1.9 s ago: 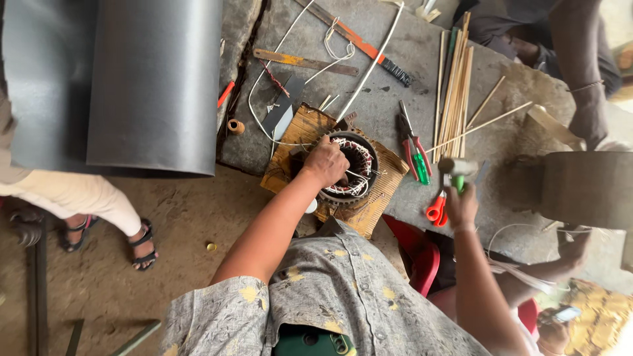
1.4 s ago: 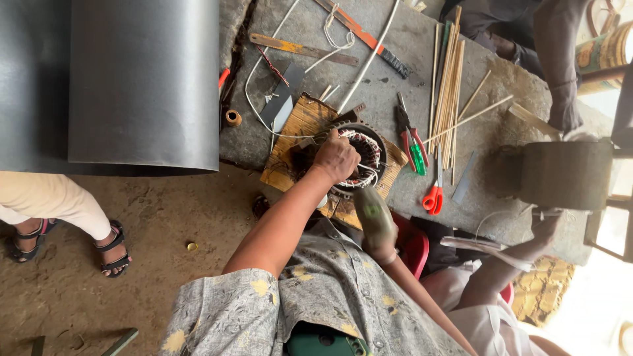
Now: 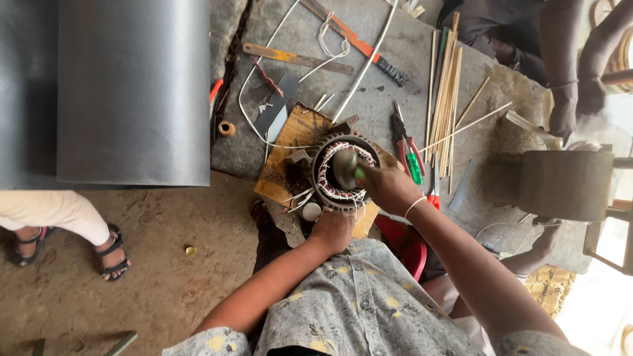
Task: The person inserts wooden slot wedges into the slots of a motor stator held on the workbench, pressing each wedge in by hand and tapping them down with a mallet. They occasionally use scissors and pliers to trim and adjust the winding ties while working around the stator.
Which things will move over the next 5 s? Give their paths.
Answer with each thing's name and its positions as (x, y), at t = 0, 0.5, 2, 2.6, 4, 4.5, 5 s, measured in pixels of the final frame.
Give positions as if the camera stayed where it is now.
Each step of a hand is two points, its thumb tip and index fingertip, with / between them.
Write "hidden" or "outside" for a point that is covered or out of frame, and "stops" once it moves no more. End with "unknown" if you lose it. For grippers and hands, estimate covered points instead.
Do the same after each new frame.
mallet with green handle: (350, 170) (362, 180) (438, 163) stops
green-handled screwdriver: (410, 158) (410, 158) (409, 152) (444, 192) hidden (434, 150) (412, 156)
left hand: (347, 228)/(345, 227) (350, 219)/(347, 220) (317, 208)/(322, 207) (335, 204)/(328, 211) (342, 194)/(339, 177) (329, 200)/(326, 204) (329, 198)/(324, 209)
right hand: (360, 180)/(360, 163) (371, 196)/(376, 182) (408, 165)/(418, 152) (508, 168)/(464, 174) (281, 190)/(280, 185) (478, 112)/(462, 114) (437, 140)/(418, 139)

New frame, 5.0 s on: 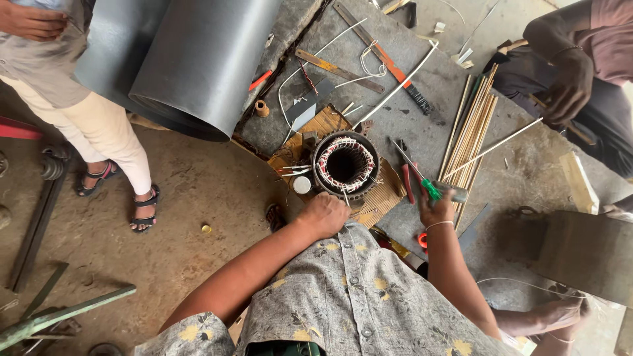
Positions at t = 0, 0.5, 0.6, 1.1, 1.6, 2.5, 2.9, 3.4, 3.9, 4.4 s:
mallet with green handle: (452, 196) (452, 196) (452, 196) (452, 196) (452, 196) (452, 196) (452, 196) (452, 196) (449, 200) (380, 240)
green-handled screwdriver: (422, 180) (344, 82) stops
left hand: (339, 208)/(331, 218) (345, 217)/(336, 224) (348, 217)/(339, 225) (363, 216)/(363, 215) (349, 195)/(343, 191) (355, 193)/(352, 169) (353, 196)/(353, 170) (340, 177)/(346, 177) (346, 193)/(334, 180) (362, 186)/(353, 187)
right hand: (461, 183)/(444, 181) (430, 168)/(448, 154) (425, 166)/(429, 155) (360, 210)/(356, 196) (361, 216)/(354, 207) (354, 191)/(362, 191) (366, 183)/(362, 175) (388, 189)/(396, 183) (442, 207)/(454, 213) (367, 236)/(369, 239)

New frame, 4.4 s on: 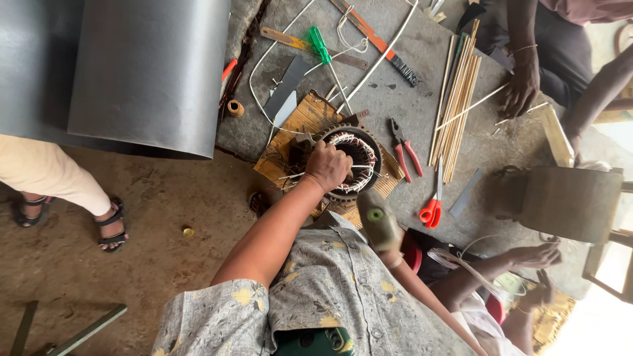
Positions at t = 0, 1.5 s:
mallet with green handle: (376, 218) (383, 129)
left hand: (349, 165)/(340, 167) (345, 211)/(345, 209)
right hand: (361, 213)/(362, 215) (376, 154)/(374, 151)

